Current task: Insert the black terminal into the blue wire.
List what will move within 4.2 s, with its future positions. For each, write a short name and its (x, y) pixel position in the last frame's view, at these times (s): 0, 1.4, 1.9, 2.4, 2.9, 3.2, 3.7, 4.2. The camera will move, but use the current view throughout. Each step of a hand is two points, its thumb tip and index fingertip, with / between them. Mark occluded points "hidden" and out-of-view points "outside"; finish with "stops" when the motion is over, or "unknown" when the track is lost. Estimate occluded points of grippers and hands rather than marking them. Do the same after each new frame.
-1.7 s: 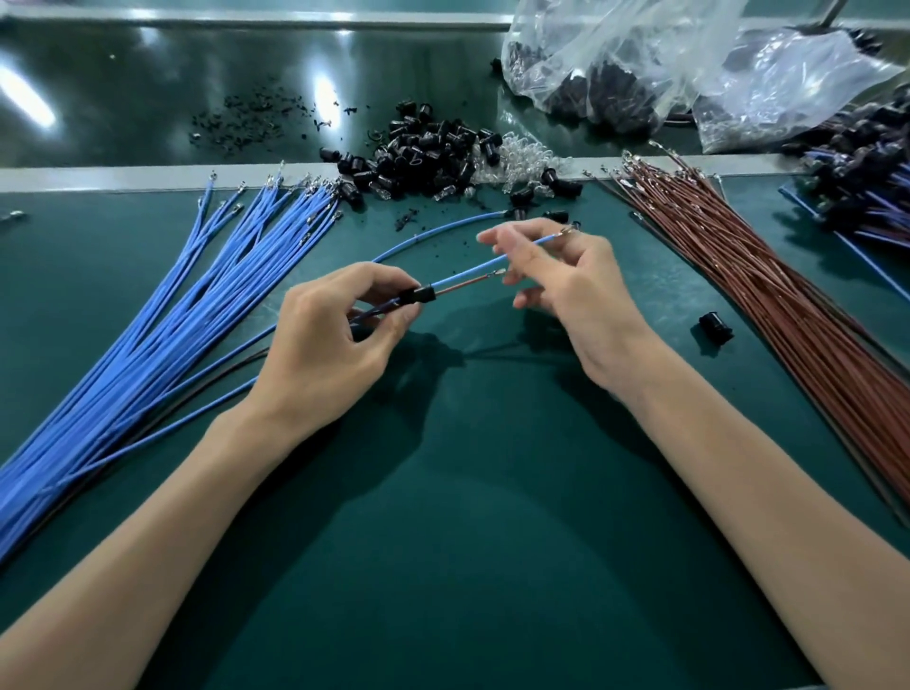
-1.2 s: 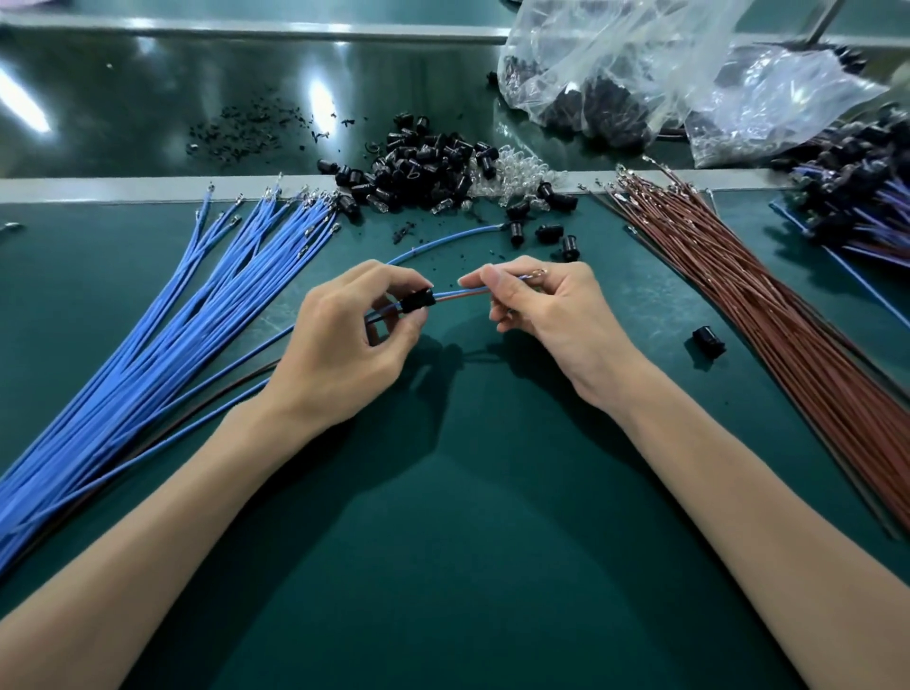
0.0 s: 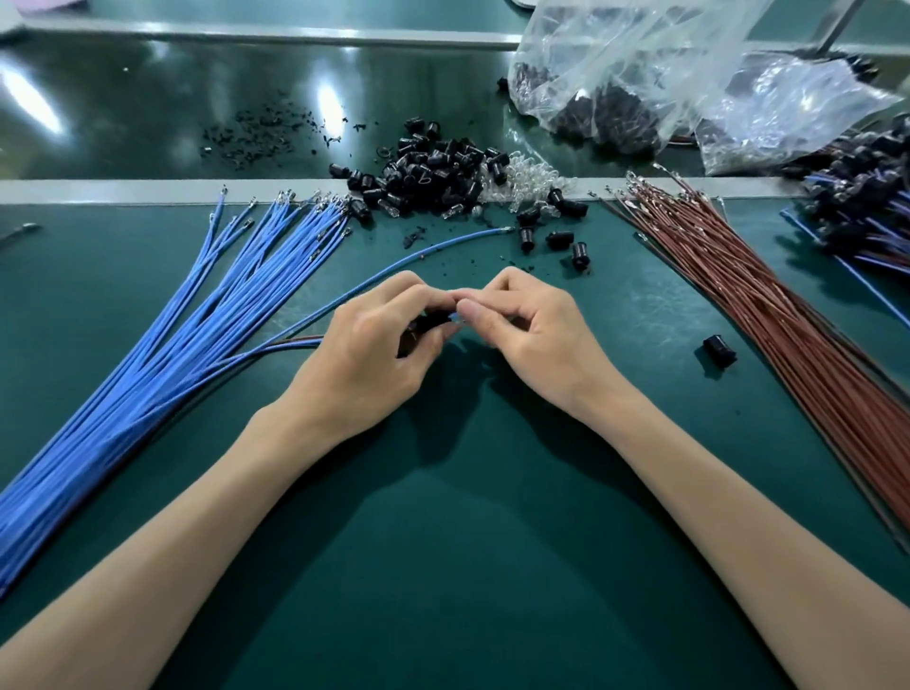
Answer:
blue and brown wire pair with black connector: (415, 329) (415, 309) (412, 310) (417, 310) (417, 315) (419, 318) (414, 320) (405, 313)
left hand: (452, 322)/(454, 306) (464, 310)/(463, 310) stops
right hand: (465, 303)/(444, 289) (466, 303)/(465, 299) (467, 297)/(469, 304) (472, 299)/(472, 303) (483, 282)/(471, 268) (469, 304)/(464, 293) (468, 308)/(460, 301) (469, 298)/(456, 298)

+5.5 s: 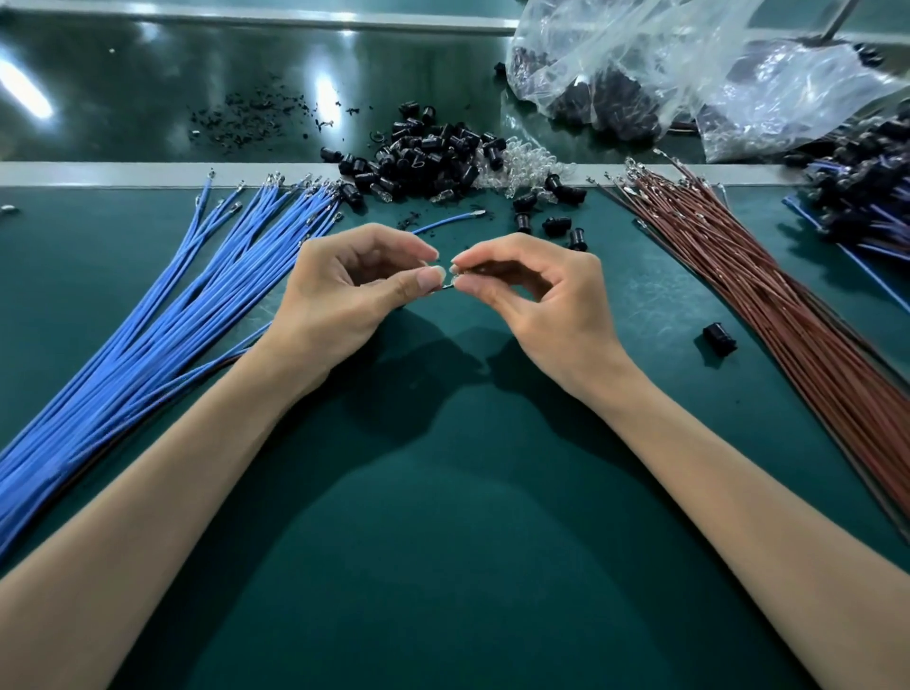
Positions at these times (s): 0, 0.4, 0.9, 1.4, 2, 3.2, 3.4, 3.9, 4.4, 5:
blue and brown wire pair with black connector: (404, 294) (408, 307) (414, 311) (416, 327) (418, 316) (411, 341) (412, 343) (413, 343) (434, 291) (440, 298)
left hand: (446, 276)/(440, 259) (453, 280)/(434, 257) (461, 274)/(434, 259) (465, 295)/(452, 296) (443, 281)/(444, 261) (435, 308)/(443, 283) (436, 313)/(440, 284) (447, 309)/(454, 293) (426, 305)/(413, 333) (439, 290)/(437, 330)
right hand: (456, 281)/(455, 259) (456, 282)/(458, 250) (461, 286)/(466, 244) (461, 287)/(460, 255) (458, 282)/(463, 238) (446, 296)/(451, 254) (446, 300)/(449, 263) (450, 296)/(444, 270) (470, 268)/(466, 248) (441, 311)/(439, 268)

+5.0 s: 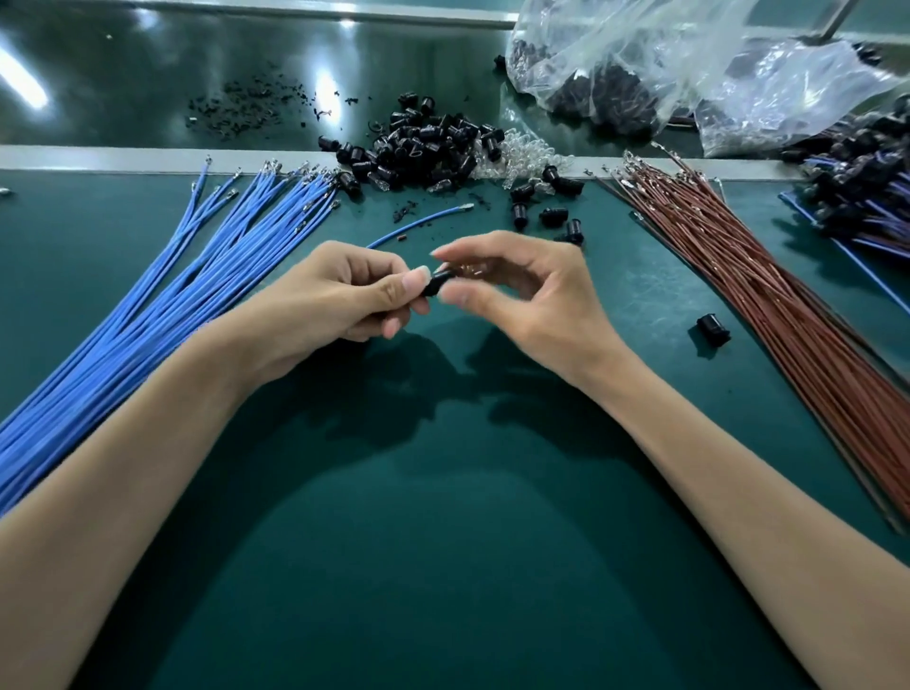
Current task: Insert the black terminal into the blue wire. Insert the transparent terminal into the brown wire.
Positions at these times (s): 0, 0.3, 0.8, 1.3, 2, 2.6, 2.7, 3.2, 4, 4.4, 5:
blue and brown wire pair with black connector: (435, 282) (442, 296) (398, 348) (554, 408) stops
black plastic connector sleeve: (574, 230) (574, 230) (574, 230) (574, 230) (427, 271) (394, 254) (392, 253) (392, 251) (337, 231) (189, 226) (405, 270)
single brown wire: hidden hidden hidden hidden hidden hidden hidden (749, 275) (615, 243) (454, 146) (543, 177)
left hand: (435, 275)/(432, 316) (442, 291)/(426, 326) (451, 283)/(470, 317) (491, 315)/(485, 309) (441, 283)/(454, 239) (421, 244)/(391, 287) (427, 233)/(391, 287) (422, 229)/(400, 281) (406, 253)/(367, 249) (247, 189)/(231, 215) (435, 268)/(472, 284)
right hand: (437, 297)/(435, 254) (437, 306)/(439, 293) (484, 224)/(485, 215) (455, 206)/(470, 218) (427, 260)/(424, 263) (649, 226)/(664, 205) (651, 227)/(653, 213) (680, 198)/(682, 187) (448, 252)/(456, 235) (561, 171)/(579, 210) (571, 136)/(535, 147)

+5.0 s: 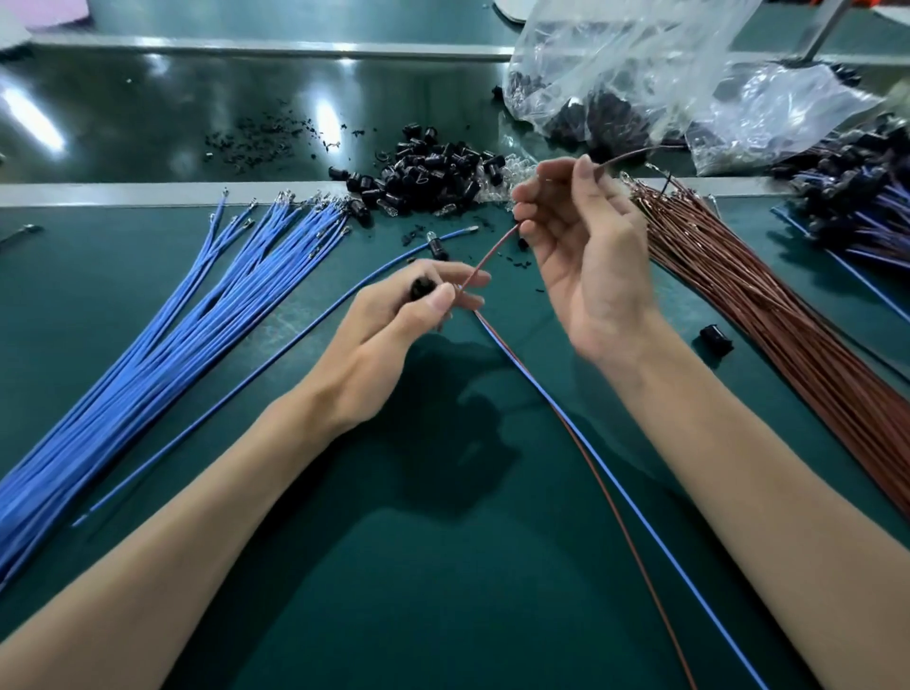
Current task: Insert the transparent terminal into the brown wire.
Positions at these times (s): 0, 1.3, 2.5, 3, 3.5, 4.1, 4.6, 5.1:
black plastic connector sleeve: (422, 289) (413, 274) (441, 285) (423, 263) (423, 261) (440, 273) (433, 279) (428, 281)
single brown wire: (547, 199) (620, 249) (626, 257) (625, 258) (626, 257) (612, 268) (592, 271) (497, 242)
left hand: (448, 287)/(483, 301) (438, 271)/(433, 269) (450, 304)/(454, 261) (439, 274)/(434, 251) (441, 269)/(431, 253) (453, 292)/(442, 266) (443, 288)/(446, 273) (432, 285)/(433, 274)
right hand: (571, 161)/(539, 172) (458, 263)/(475, 249) (463, 255)/(469, 253) (478, 244)/(462, 262) (475, 251)/(487, 249) (459, 266)/(463, 258) (464, 257)/(463, 263) (502, 219)/(509, 233)

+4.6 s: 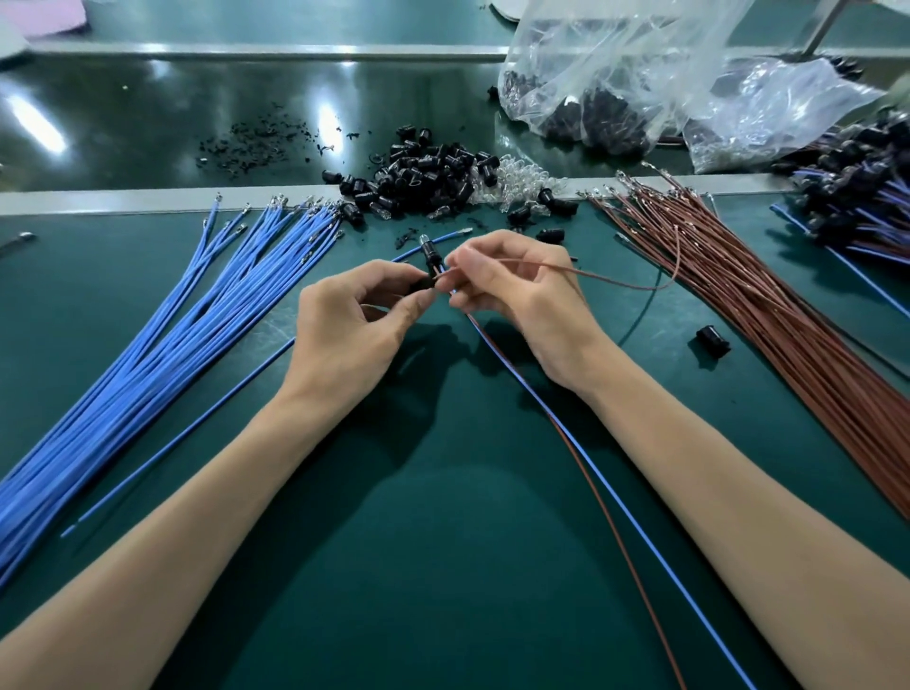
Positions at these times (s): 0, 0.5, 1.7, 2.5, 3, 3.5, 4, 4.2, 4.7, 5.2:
black plastic connector sleeve: (421, 285) (417, 286) (410, 287) (339, 244) (392, 264) (433, 285) (438, 291) (422, 293) (397, 278) (416, 286)
single brown wire: (583, 273) (487, 245) (437, 267) (327, 272) (371, 287) (393, 317) (399, 319) (392, 316) (366, 321) (380, 319)
single blue wire: (264, 364) (264, 364) (264, 364) (249, 375) (442, 210) (437, 241) (519, 223) (561, 206) (650, 189) (654, 202)
left hand: (433, 292)/(435, 277) (423, 290)/(423, 278) (416, 292)/(414, 275) (340, 244)/(329, 239) (394, 263)/(386, 256) (437, 290)/(435, 277) (442, 296)/(439, 286) (430, 298)/(424, 292) (409, 280)/(405, 277) (421, 292)/(425, 285)
right hand: (453, 261)/(452, 267) (492, 222)/(499, 236) (504, 216)/(501, 232) (359, 280)/(355, 286) (507, 215)/(498, 203) (464, 239)/(445, 233) (480, 227)/(462, 246) (542, 204)/(516, 232) (495, 224)/(495, 234) (477, 236)/(483, 232)

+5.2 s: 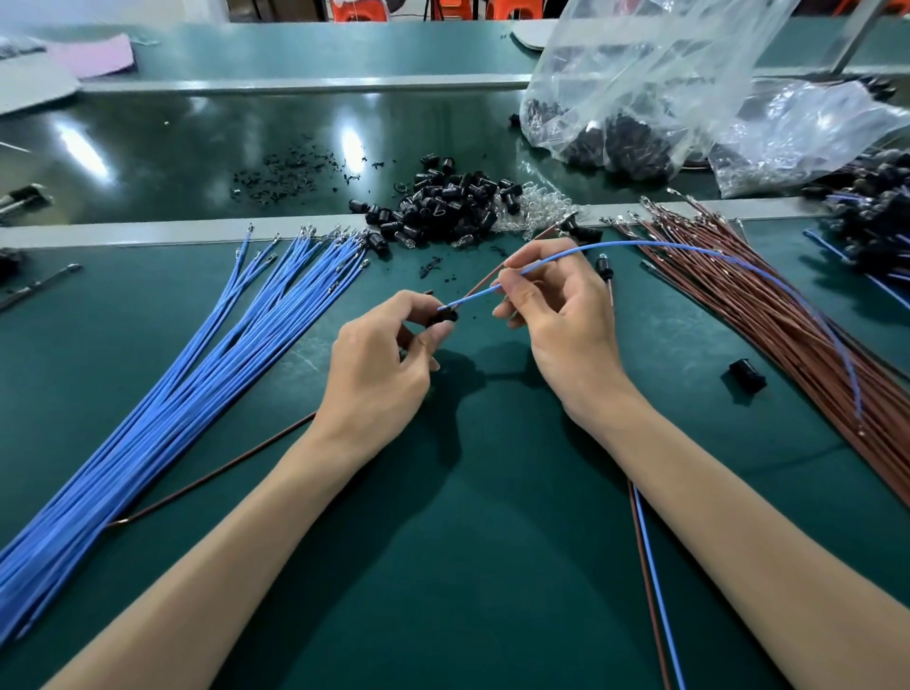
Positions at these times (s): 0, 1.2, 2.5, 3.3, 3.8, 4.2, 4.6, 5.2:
black plastic connector sleeve: (441, 317) (450, 322) (445, 319) (454, 323) (451, 317) (464, 306) (471, 318) (470, 320)
single blue wire: (690, 248) (700, 258) (699, 249) (699, 243) (689, 234) (692, 235) (694, 246) (697, 288)
left hand: (445, 324)/(450, 317) (448, 321)/(463, 317) (453, 324)/(460, 319) (457, 325)/(473, 325) (464, 326)/(450, 308) (461, 328)/(458, 301) (465, 333)/(457, 325) (460, 335)/(457, 320)
right hand: (502, 269)/(509, 266) (484, 280)/(482, 281) (473, 287)/(480, 297) (482, 285)/(486, 295) (472, 293)/(478, 297) (485, 278)/(490, 281) (471, 304)/(469, 306) (473, 301)/(475, 301)

